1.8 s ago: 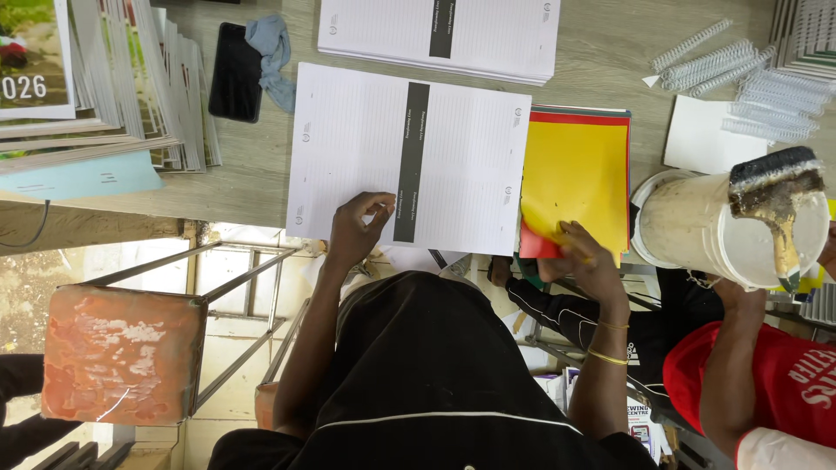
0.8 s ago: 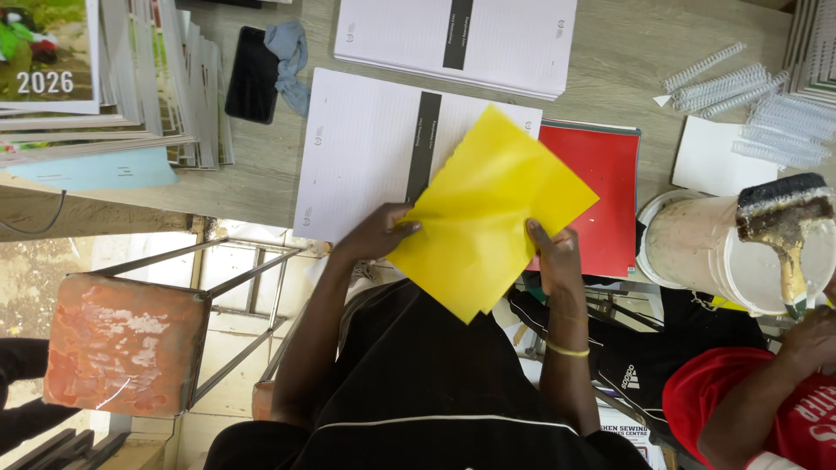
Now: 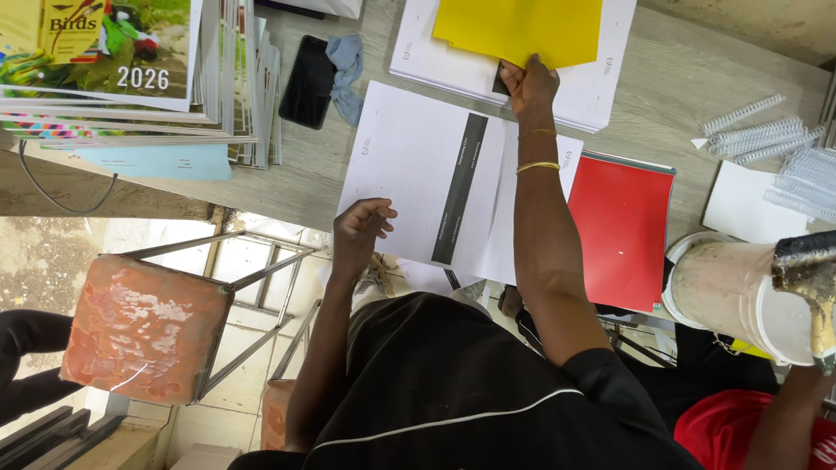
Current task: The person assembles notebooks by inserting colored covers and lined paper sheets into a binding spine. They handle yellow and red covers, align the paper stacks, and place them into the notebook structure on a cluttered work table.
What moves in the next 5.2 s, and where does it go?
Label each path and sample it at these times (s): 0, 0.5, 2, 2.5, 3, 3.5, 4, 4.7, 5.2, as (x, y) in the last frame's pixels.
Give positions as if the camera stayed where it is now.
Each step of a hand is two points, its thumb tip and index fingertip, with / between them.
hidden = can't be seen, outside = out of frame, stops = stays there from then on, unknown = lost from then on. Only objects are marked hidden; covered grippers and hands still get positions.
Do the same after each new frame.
yellow cover sheets: (519, 16) (521, 29) (562, 69) stops
left hand: (380, 211)/(389, 204) (389, 216)/(399, 209) (522, 259)/(531, 249) (527, 261)/(531, 255) (529, 259)/(530, 251) (530, 259)/(531, 250) (531, 260)/(532, 251) (530, 258)/(532, 250) (540, 224)/(543, 222)
right hand: (533, 54)/(536, 52) (546, 63)/(536, 67) (545, 277)/(537, 302) (547, 275)/(546, 301) (523, 268)/(525, 297) (548, 281)/(539, 306) (547, 271)/(537, 297) (545, 272)/(539, 301) (509, 271)/(514, 284)

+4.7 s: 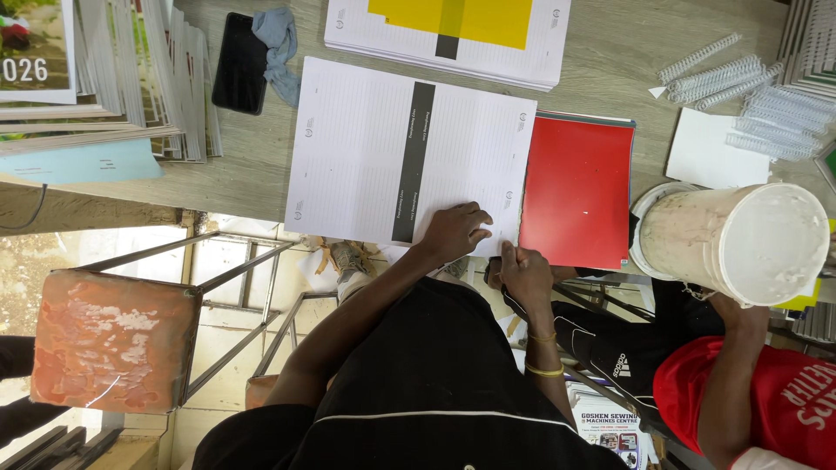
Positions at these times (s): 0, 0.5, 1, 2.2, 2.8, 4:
left hand: (488, 232)/(488, 224) (491, 196)/(495, 194) (498, 185)/(493, 161) (483, 185)/(484, 162) (483, 184)/(483, 159) (489, 200)/(467, 134)
right hand: (503, 245)/(500, 274) (466, 248)/(472, 261) (459, 253)/(472, 262) (467, 260)/(484, 272) stops

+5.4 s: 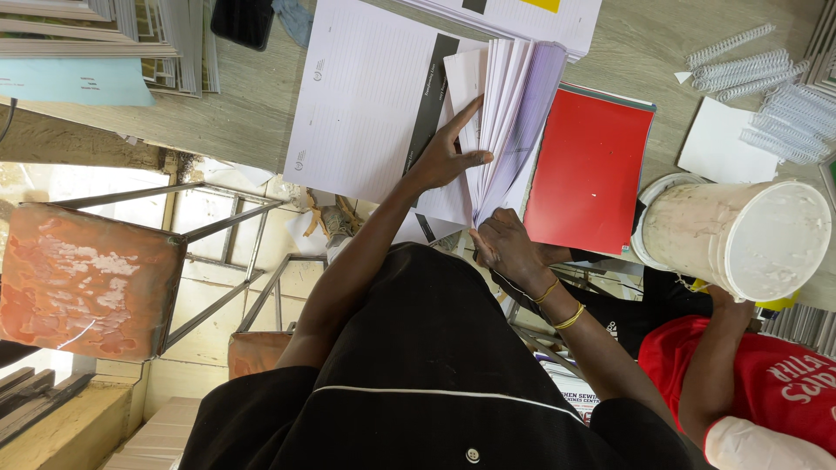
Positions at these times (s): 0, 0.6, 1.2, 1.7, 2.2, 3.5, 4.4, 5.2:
left hand: (493, 157)/(483, 97) (492, 156)/(482, 97) (506, 167)/(496, 104) (498, 161)/(491, 105) (494, 151)/(481, 90) (487, 153)/(482, 109) (468, 148)/(480, 98) (495, 155)/(489, 111)
right hand: (470, 230)/(488, 245) (469, 231)/(487, 244) (466, 231)/(485, 243) (469, 232)/(488, 245) (471, 231)/(488, 246) (467, 233)/(486, 245) (484, 221)/(493, 237) (467, 234)/(485, 242)

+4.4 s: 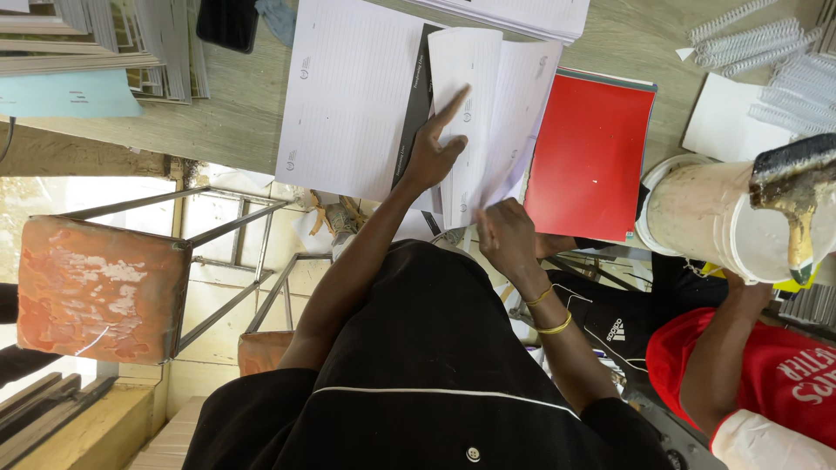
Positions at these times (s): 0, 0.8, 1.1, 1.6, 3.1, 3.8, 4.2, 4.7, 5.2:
left hand: (459, 141)/(468, 88) (486, 146)/(478, 101) (485, 146)/(477, 101) (483, 142)/(473, 98) (476, 140)/(495, 110) (490, 154)/(479, 96) (489, 152)/(479, 98) stops
right hand: (479, 214)/(490, 230) (463, 228)/(482, 235) stops

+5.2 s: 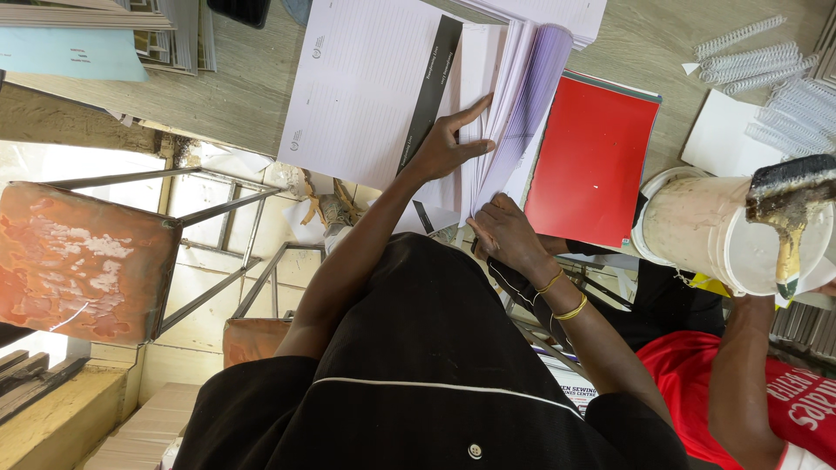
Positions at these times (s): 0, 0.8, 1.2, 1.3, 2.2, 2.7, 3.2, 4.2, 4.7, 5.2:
left hand: (494, 146)/(491, 94) (469, 137)/(495, 113) (473, 139)/(495, 104) (475, 136)/(494, 97) (498, 143)/(489, 98) (499, 143)/(489, 98) (493, 132)/(492, 85) (499, 145)/(488, 95) (487, 131)/(511, 101) (502, 146)/(495, 94)
right hand: (466, 223)/(485, 232) (489, 199)/(495, 223) (468, 218)/(477, 227) stops

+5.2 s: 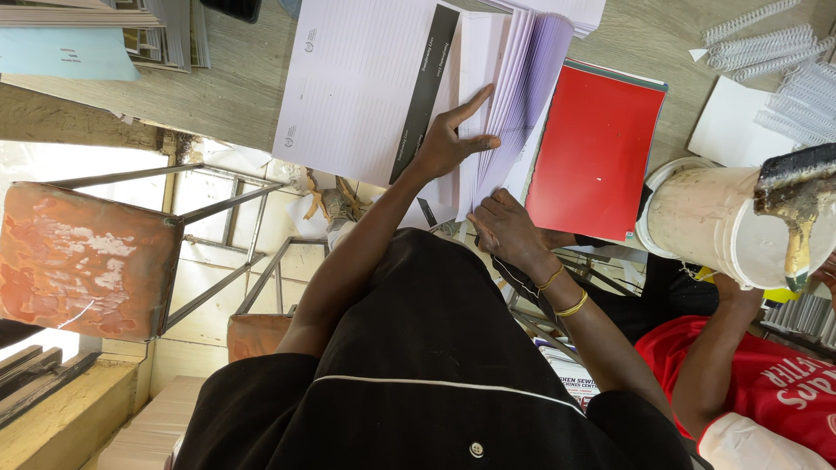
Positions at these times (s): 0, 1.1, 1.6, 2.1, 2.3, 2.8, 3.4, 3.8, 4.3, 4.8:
left hand: (500, 141)/(492, 87) (481, 130)/(478, 71) (479, 133)/(500, 89) (500, 140)/(492, 87) stops
right hand: (471, 216)/(483, 226) (510, 202)/(498, 220) (464, 212)/(477, 222) stops

